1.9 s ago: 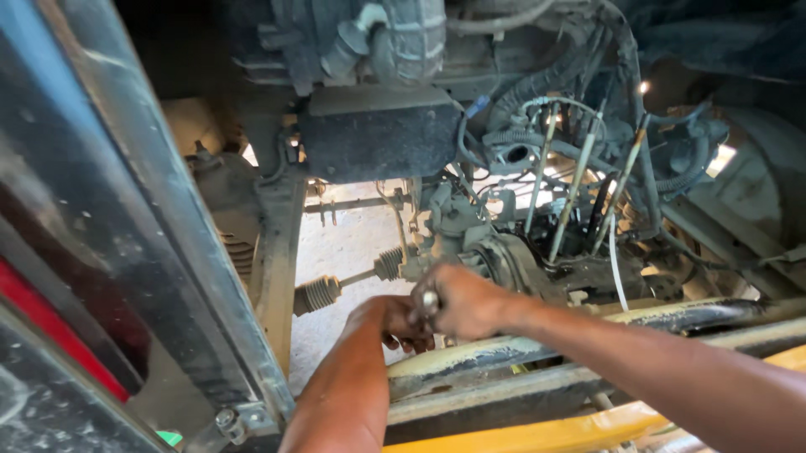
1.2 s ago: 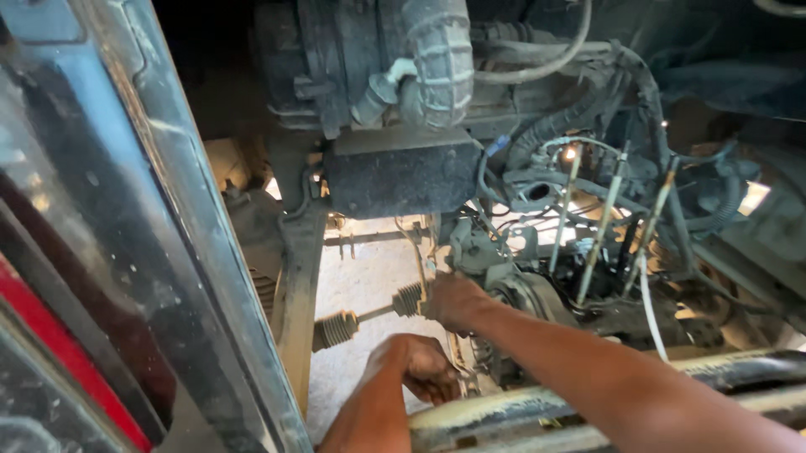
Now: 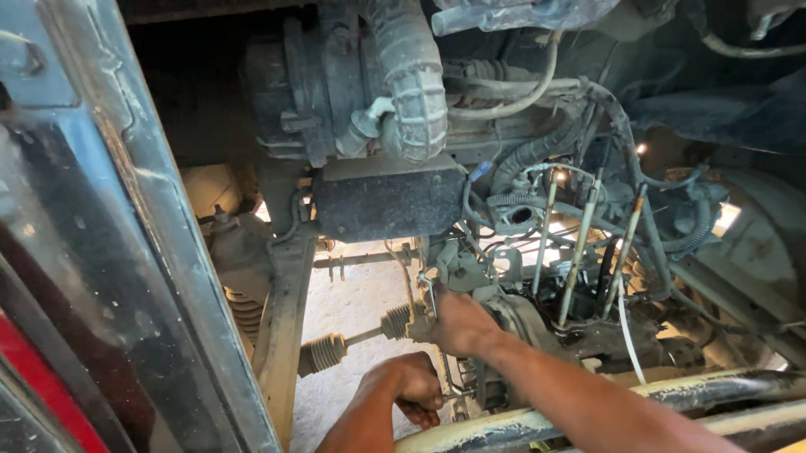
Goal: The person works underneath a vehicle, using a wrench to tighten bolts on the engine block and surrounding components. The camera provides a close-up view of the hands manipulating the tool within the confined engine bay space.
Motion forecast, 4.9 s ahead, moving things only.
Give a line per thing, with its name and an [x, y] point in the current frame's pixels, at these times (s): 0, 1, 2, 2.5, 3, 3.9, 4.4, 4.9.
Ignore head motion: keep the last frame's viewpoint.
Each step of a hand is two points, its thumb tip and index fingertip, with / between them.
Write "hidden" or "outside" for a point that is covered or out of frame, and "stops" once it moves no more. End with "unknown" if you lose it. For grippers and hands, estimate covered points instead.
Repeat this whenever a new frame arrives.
left hand: [438, 402]/[433, 414] [442, 401]/[442, 395] [445, 408]/[441, 403] stops

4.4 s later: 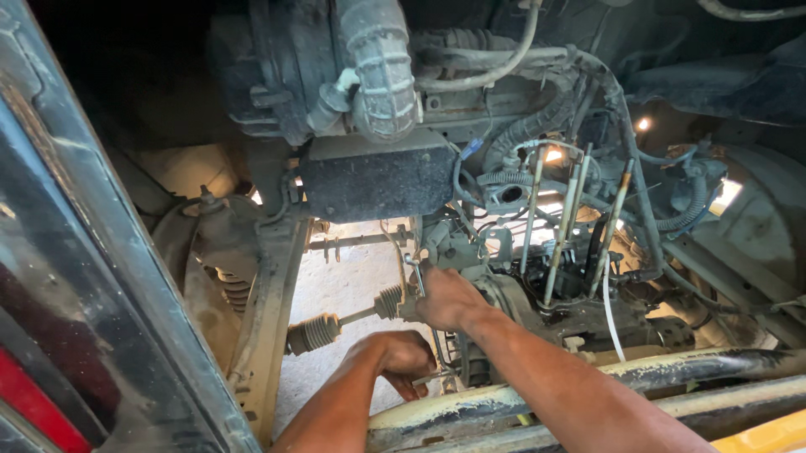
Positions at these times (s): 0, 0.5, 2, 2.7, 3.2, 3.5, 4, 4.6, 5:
metal socket wrench: [429, 320] [429, 318] [430, 320] [429, 321] [424, 318] [425, 318] [430, 309] [402, 295] [389, 271]
round finned cooling fan: [472, 357] [472, 357] [472, 357] [472, 357] [472, 357] [472, 357] [472, 357] [461, 350] [454, 343]
left hand: [422, 380]/[427, 382] [428, 381]/[426, 382] [424, 373]/[433, 377] [433, 385]/[437, 382] [454, 381]/[454, 370] [449, 379]/[452, 375] [454, 375]/[448, 377] [429, 339]/[419, 345] [408, 311]/[387, 309]
right hand: [421, 306]/[432, 290] [422, 302]/[423, 276] [419, 304]/[429, 275] [423, 304]/[429, 283] [418, 304]/[431, 291] [422, 303]/[429, 280] [431, 316]/[442, 286] [434, 333]/[442, 300] [427, 324]/[442, 295]

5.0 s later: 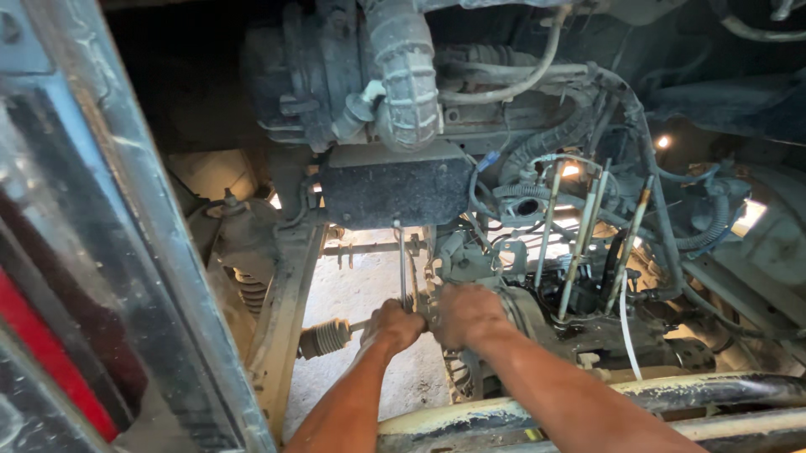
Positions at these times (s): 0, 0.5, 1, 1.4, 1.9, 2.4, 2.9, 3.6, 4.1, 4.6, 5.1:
metal socket wrench: [404, 279] [348, 279] [383, 337] [413, 365] outside outside outside outside [514, 283] [452, 363] [448, 343]
round finned cooling fan: [469, 352] [437, 303] [504, 381] outside hidden outside outside outside hidden hidden hidden
left hand: [422, 320]/[401, 316] [374, 276]/[367, 291] [409, 294]/[396, 292] [485, 278]/[462, 285] outside outside outside outside [462, 378]/[457, 377] [434, 417]/[426, 410] [440, 403]/[457, 389]
right hand: [441, 333]/[456, 304] [467, 280]/[461, 272] [523, 332]/[512, 296] [637, 358]/[596, 307] outside outside outside outside [520, 262]/[508, 277] [445, 333]/[461, 348] [435, 301]/[449, 310]

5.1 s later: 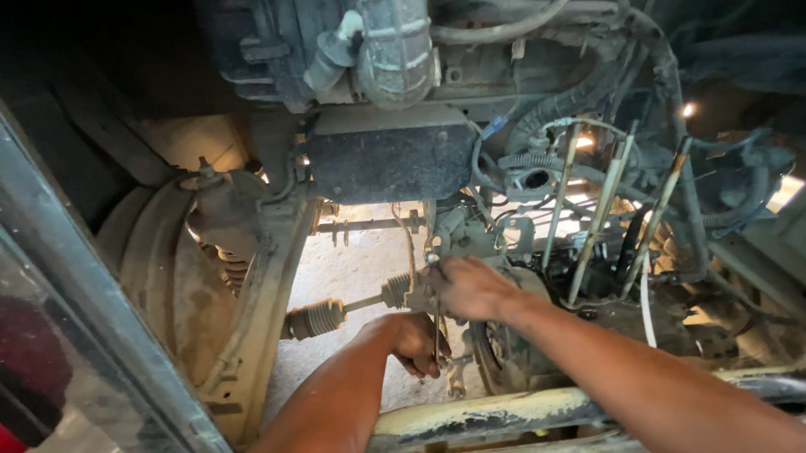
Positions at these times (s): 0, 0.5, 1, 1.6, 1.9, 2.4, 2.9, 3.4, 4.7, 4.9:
left hand: [427, 371]/[445, 360] [432, 388]/[464, 374] [439, 377]/[465, 366] [432, 386]/[469, 368] [429, 377]/[466, 350] [425, 369]/[464, 345] [431, 374]/[466, 355] [443, 373]/[472, 363] [463, 337]/[473, 356] [458, 327]/[469, 351]
right hand: [424, 271]/[439, 282] [429, 283]/[436, 264] [430, 284]/[440, 266] [439, 282]/[444, 267] [434, 282]/[442, 262] [441, 282]/[448, 268] [445, 284]/[450, 274] [444, 287]/[450, 281] [444, 284]/[452, 280] [447, 289]/[453, 287]

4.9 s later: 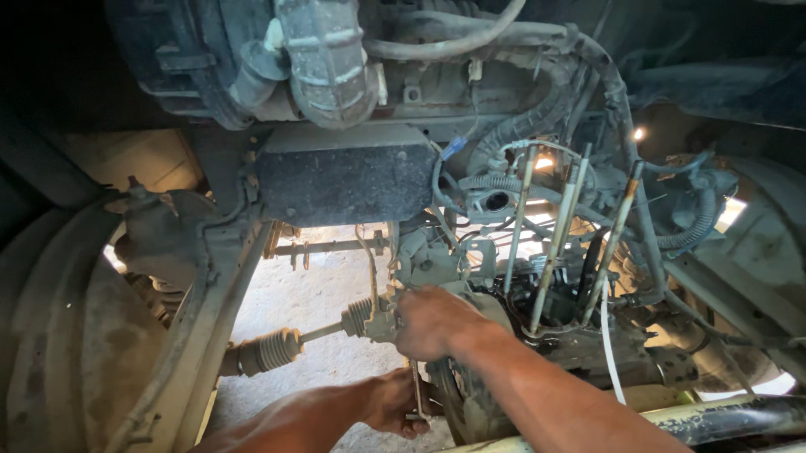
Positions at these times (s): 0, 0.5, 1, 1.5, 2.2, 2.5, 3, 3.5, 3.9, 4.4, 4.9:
metal socket wrench: [413, 360] [414, 372] [413, 390] [418, 391] [425, 392] [420, 388] [412, 381] [411, 372] stops
left hand: [430, 372]/[444, 402] [426, 370]/[435, 396] [432, 388]/[432, 398] [440, 383]/[447, 401] [437, 367]/[453, 398] [430, 362]/[449, 399] [418, 352]/[442, 401] [417, 412]/[419, 422] [416, 411]/[419, 418] [421, 415]/[425, 428] [416, 415]/[421, 425]
right hand: [413, 342]/[422, 337] [411, 360]/[417, 345] [428, 401]/[426, 376] outside/[441, 443] [409, 403]/[421, 387] outside [385, 354]/[403, 352] [397, 350]/[413, 346] [391, 357]/[402, 335] [410, 342]/[415, 342] [395, 341]/[396, 338]

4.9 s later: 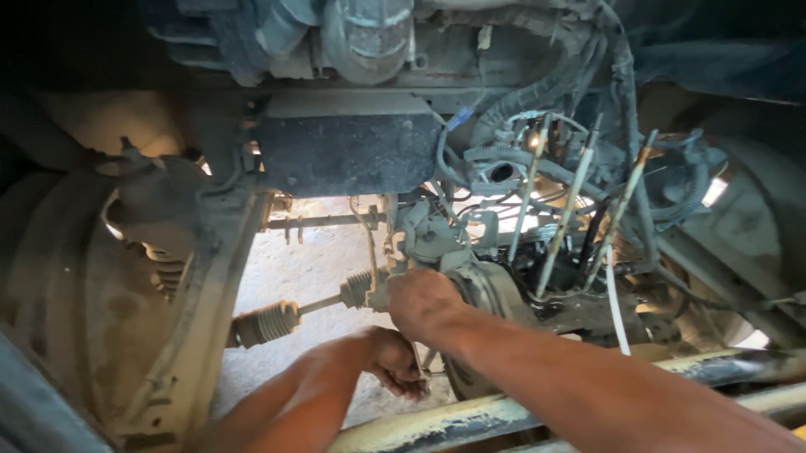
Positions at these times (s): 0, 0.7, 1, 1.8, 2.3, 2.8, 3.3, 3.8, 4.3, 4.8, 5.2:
metal socket wrench: [412, 342] [410, 338] [415, 334] [404, 324] [426, 362] [423, 340] [424, 334] [418, 328] [413, 323] [433, 325] [433, 336]
right hand: [404, 308]/[404, 306] [399, 302]/[398, 295] [406, 289]/[408, 288] [409, 298]/[407, 281] [450, 399]/[440, 373] [429, 322]/[428, 312] [410, 301]/[418, 288] [435, 408]/[430, 396] [407, 301]/[411, 295] [423, 304]/[435, 280] [432, 328]/[436, 306]

